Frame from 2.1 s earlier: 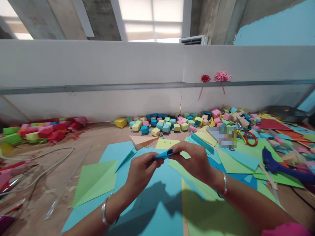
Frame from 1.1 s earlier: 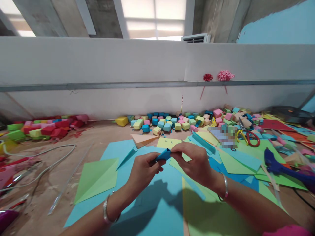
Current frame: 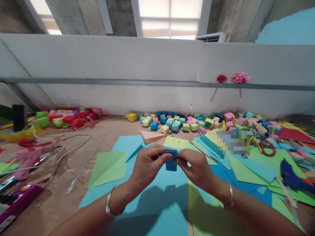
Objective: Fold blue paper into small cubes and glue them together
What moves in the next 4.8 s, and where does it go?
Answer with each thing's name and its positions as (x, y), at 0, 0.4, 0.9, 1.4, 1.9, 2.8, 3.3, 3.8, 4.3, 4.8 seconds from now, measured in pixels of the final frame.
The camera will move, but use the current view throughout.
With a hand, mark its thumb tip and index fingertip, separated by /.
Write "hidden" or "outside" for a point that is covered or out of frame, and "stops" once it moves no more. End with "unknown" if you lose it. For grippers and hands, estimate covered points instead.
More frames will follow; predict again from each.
small folded dark blue paper: (171, 160) (173, 165) (173, 161) (174, 165) (174, 167) (174, 159) (175, 166) (173, 168) (174, 167) (175, 166)
left hand: (172, 154)/(173, 155) (172, 153)/(170, 162) (176, 158)/(175, 158) (175, 153)/(171, 158) (177, 161)/(174, 164) (168, 154)/(171, 154) (173, 163)/(172, 165) (167, 170)/(167, 168) (167, 168)/(175, 171) (165, 174)/(180, 170)
right hand: (176, 160)/(175, 164) (176, 161)/(183, 170) (177, 157)/(181, 163) (178, 160)/(183, 166) (179, 159)/(185, 167) (181, 155)/(182, 160) (177, 161)/(177, 166) (179, 164)/(179, 165) (178, 164)/(182, 162) (180, 165)/(182, 164)

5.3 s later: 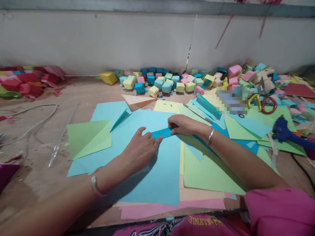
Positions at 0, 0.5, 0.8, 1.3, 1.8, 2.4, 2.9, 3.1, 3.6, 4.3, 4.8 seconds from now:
small folded dark blue paper: (162, 134) (160, 135) (166, 132) (160, 136) (160, 136) (158, 131) (163, 141) (164, 147) (167, 155) (158, 143) (157, 147)
left hand: (147, 149)/(162, 139) (151, 149)/(152, 145) (172, 156)/(168, 134) (156, 162)/(154, 141) (150, 156)/(152, 141) (153, 135)/(155, 134) (155, 142)/(158, 139) (159, 150)/(157, 144) (165, 155)/(160, 151) (145, 137)/(152, 129) (150, 143)/(151, 145)
right hand: (173, 133)/(172, 130) (173, 133)/(172, 130) (171, 133)/(172, 130) (172, 133)/(171, 130) (170, 133)/(167, 129) (167, 129)/(168, 133) (172, 138)/(172, 140) (174, 141)/(170, 139) (168, 141)/(171, 142) (172, 135)/(175, 137) (168, 147)/(173, 149)

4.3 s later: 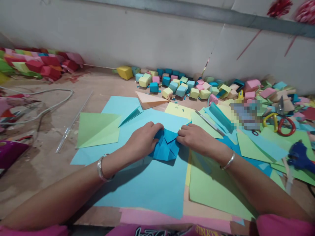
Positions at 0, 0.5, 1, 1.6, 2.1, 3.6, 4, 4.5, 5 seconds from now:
small folded dark blue paper: (165, 146) (165, 151) (169, 149) (171, 150) (173, 147) (170, 147) (169, 146) (168, 149) (171, 152)
left hand: (154, 138)/(161, 130) (158, 145)/(158, 147) (165, 158)/(161, 157) (165, 161)/(162, 161) (167, 159)/(163, 161) (161, 150)/(157, 147) (160, 150)/(157, 143) (161, 148)/(164, 143) (159, 157)/(162, 158)
right hand: (180, 140)/(184, 143) (176, 153)/(181, 155) (179, 158)/(176, 153) (177, 164)/(174, 164) (176, 161)/(180, 165) (177, 150)/(180, 152) (176, 149)/(181, 148) (176, 149)/(175, 137) (180, 149)/(180, 156)

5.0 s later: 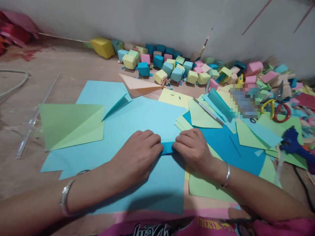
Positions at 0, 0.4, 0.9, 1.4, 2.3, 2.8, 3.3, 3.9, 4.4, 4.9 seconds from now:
small folded dark blue paper: (168, 147) (167, 146) (160, 130) (150, 124) (165, 138) (167, 138) (166, 140) (160, 142) (162, 153) (162, 135)
left hand: (154, 154)/(158, 154) (159, 150)/(159, 152) (174, 150)/(176, 131) (156, 135)/(161, 129) (167, 149)/(175, 144) (165, 147)/(171, 149) (162, 139)/(156, 145) (159, 138)/(159, 141) (163, 143)/(162, 149) (158, 133)/(155, 139)
right hand: (178, 143)/(178, 150) (177, 151)/(177, 149) (177, 147)/(172, 140) (183, 129)/(168, 125) (183, 131)/(182, 138) (175, 131)/(181, 135) (177, 131)/(184, 142) (167, 138)/(171, 120) (164, 145)/(168, 147) (170, 130)/(170, 136)

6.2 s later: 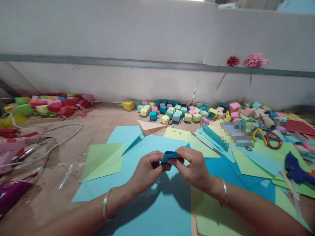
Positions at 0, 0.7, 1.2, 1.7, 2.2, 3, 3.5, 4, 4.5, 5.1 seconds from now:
small folded dark blue paper: (169, 157) (166, 165) (166, 173) (166, 172) (171, 163) (170, 158) (168, 157) (170, 158) (166, 159) (173, 158)
left hand: (169, 165)/(171, 166) (163, 159)/(165, 162) (166, 160)/(167, 165) (168, 159)/(165, 165) (173, 162)/(161, 173) (160, 159)/(165, 162) (164, 166)/(165, 168) (164, 176)/(159, 180) (173, 184)/(167, 167) (178, 183)/(169, 160)
right hand: (171, 159)/(174, 165) (169, 163)/(167, 166) (171, 163)/(175, 172) (173, 157)/(173, 163) (178, 146)/(179, 151) (179, 153)/(177, 154) (173, 159)/(175, 160) (182, 158)/(184, 159) (174, 163)/(172, 165) (181, 164)/(182, 166)

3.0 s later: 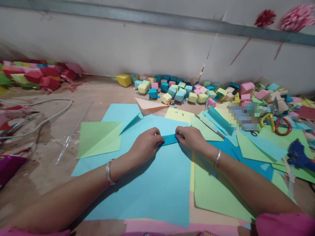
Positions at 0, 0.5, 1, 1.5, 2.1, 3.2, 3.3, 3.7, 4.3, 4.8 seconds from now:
small folded dark blue paper: (169, 140) (168, 139) (170, 139) (165, 140) (173, 139) (168, 140) (168, 139) (165, 138) (170, 132) (167, 137)
left hand: (159, 140)/(164, 143) (163, 147)/(164, 148) (163, 156)/(157, 160) (171, 163)/(166, 147) (177, 163)/(168, 141) (166, 162)/(154, 152) (166, 162)/(154, 153) (157, 141)/(155, 139) (159, 135)/(159, 130) (158, 138)/(162, 126)
right hand: (179, 135)/(177, 136) (172, 140)/(175, 141) (182, 140)/(184, 141) (174, 144)/(171, 146) (181, 145)/(181, 147) (179, 143)/(179, 146) (181, 141)/(181, 143) (175, 141)/(174, 138) (178, 129)/(177, 134) (175, 137)/(171, 131)

